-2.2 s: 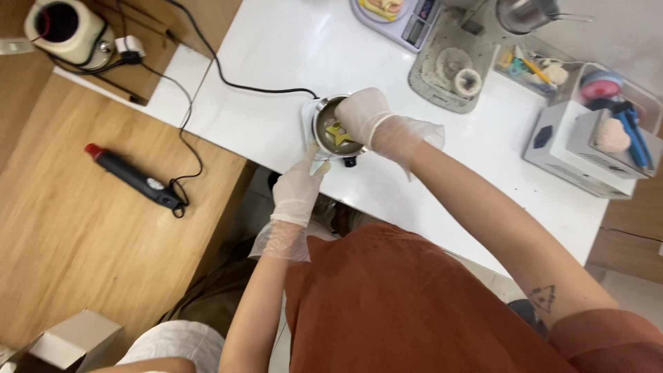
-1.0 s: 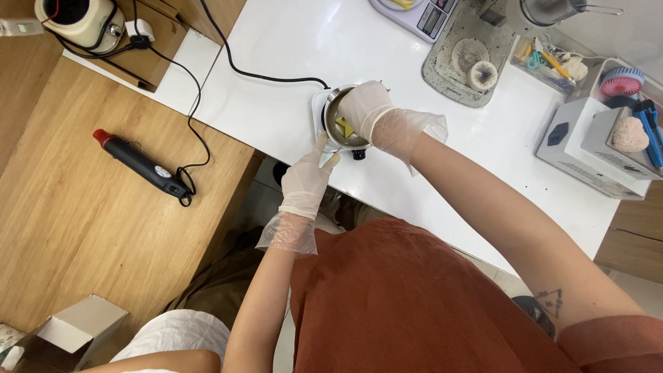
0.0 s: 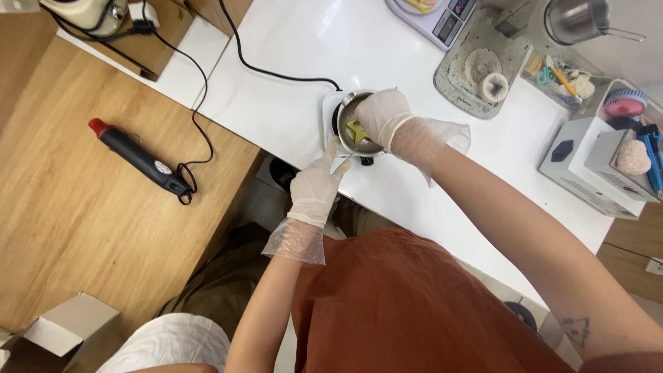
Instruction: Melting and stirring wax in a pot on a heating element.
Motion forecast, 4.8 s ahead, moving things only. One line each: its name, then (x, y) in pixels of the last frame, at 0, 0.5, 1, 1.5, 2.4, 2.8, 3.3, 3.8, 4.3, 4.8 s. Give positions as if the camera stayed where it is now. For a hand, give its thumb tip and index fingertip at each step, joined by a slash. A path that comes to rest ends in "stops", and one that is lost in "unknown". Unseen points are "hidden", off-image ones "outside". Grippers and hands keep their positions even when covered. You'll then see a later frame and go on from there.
right hand: (373, 130)/(377, 128) (373, 129)/(377, 125) (377, 116)/(385, 113) (378, 119)/(381, 118) (377, 121)/(381, 121) (375, 120)/(378, 118) (371, 115)/(384, 118) (379, 116)/(391, 119) (378, 121)/(391, 119) (376, 120)/(392, 122)

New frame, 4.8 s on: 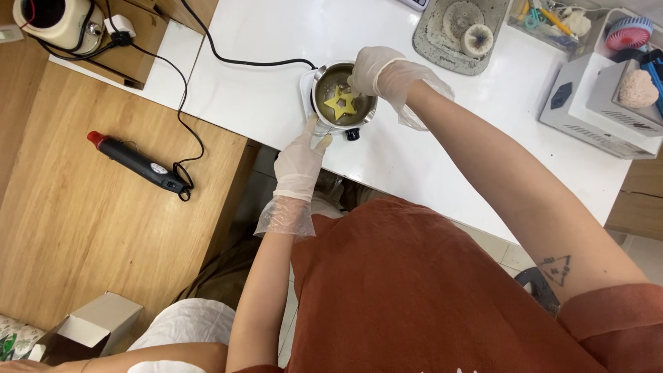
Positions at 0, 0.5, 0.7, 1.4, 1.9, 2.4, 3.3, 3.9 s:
right hand: (353, 88)/(370, 89) (356, 86)/(371, 84) (356, 82)/(367, 82) (353, 85)/(357, 80) (350, 87)/(355, 82) (346, 84)/(352, 85) (354, 91)/(356, 87) (356, 92)/(359, 89)

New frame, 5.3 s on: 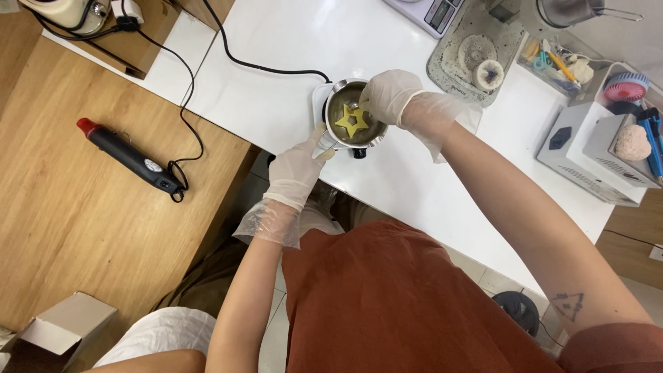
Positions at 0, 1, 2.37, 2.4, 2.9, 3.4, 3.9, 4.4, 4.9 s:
thin metal stirring spoon: (357, 105) hidden (359, 106) (360, 106) (368, 115) (363, 119) (360, 121) stops
right hand: (366, 104)/(367, 108) (368, 102)/(374, 101) (365, 107)/(371, 113) (367, 109)/(370, 115) (372, 115)/(372, 114) (370, 119)/(364, 116) (368, 119)/(363, 115) (372, 122)/(377, 120) (367, 116)/(375, 120)

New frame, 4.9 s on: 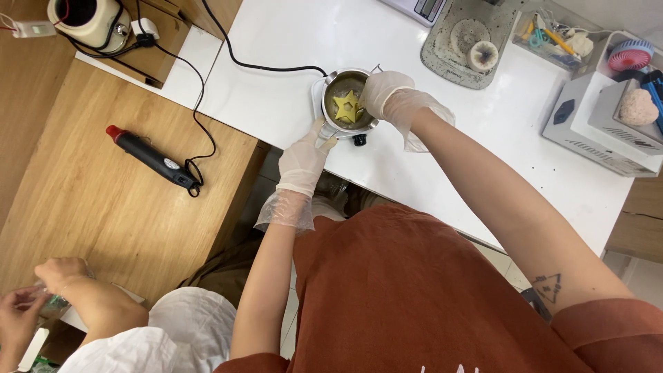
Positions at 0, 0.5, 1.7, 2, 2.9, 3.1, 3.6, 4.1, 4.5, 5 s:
thin metal stirring spoon: (358, 108) hidden hidden hidden hidden hidden (353, 95) (348, 97) (351, 98) (355, 98)
right hand: (366, 102)/(375, 105) (369, 103)/(374, 104) (367, 103)/(372, 103) (367, 103)/(372, 102) (365, 104)/(369, 100) (368, 108)/(372, 106) (358, 93)/(371, 98) (355, 91)/(363, 96) (359, 90)/(366, 94) (353, 99)/(345, 97)

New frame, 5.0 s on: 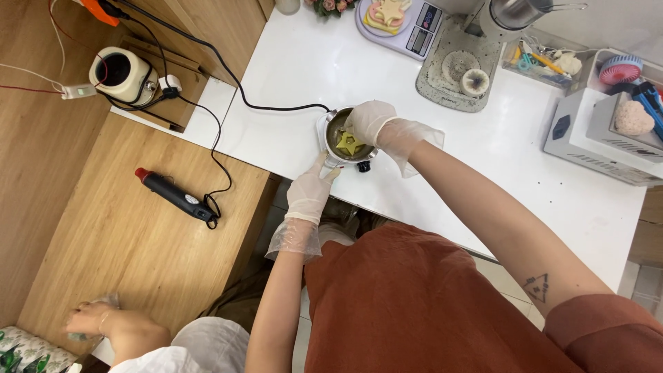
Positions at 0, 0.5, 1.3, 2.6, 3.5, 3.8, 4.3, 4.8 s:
thin metal stirring spoon: (358, 129) (361, 130) (361, 131) (378, 129) (372, 142) (375, 134) (372, 130) (371, 128)
yellow star-shaped wax piece: (349, 143) (356, 142) (348, 136) (353, 129) (349, 131) (354, 133) (353, 132) (348, 136)
right hand: (355, 130)/(348, 130) (368, 120)/(374, 124) (368, 133)/(366, 128) (397, 121)/(382, 127) (392, 131)/(380, 138) (399, 127)/(386, 132) (381, 129)/(378, 131) (394, 118)/(383, 127)

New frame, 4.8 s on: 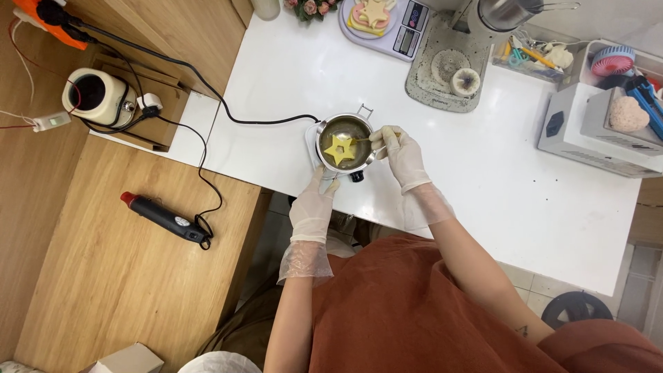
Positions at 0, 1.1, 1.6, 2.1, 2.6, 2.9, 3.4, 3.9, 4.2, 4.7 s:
thin metal stirring spoon: (363, 140) (361, 145) (355, 150) (346, 139) (344, 143) (358, 142) (363, 155) (363, 148) (355, 156) (351, 147)
steel melting pot with wire handle: (345, 143) (345, 145) (346, 146) (347, 143) (350, 143) (345, 145) (332, 149) stops
left hand: (338, 183)/(322, 166) (338, 184)/(322, 168) (339, 185)/(323, 168) (341, 183)/(326, 166) (342, 183)/(326, 165) (337, 186)/(320, 167) (289, 218)/(251, 176) unknown
right hand: (386, 128)/(375, 137) (374, 131)/(366, 141) (365, 139)/(364, 146) (346, 127)/(346, 131) (348, 127)/(347, 136) (365, 127)/(361, 134) (374, 145)/(368, 149) (378, 144)/(371, 145) (370, 147)/(364, 150) (364, 135)/(357, 139)

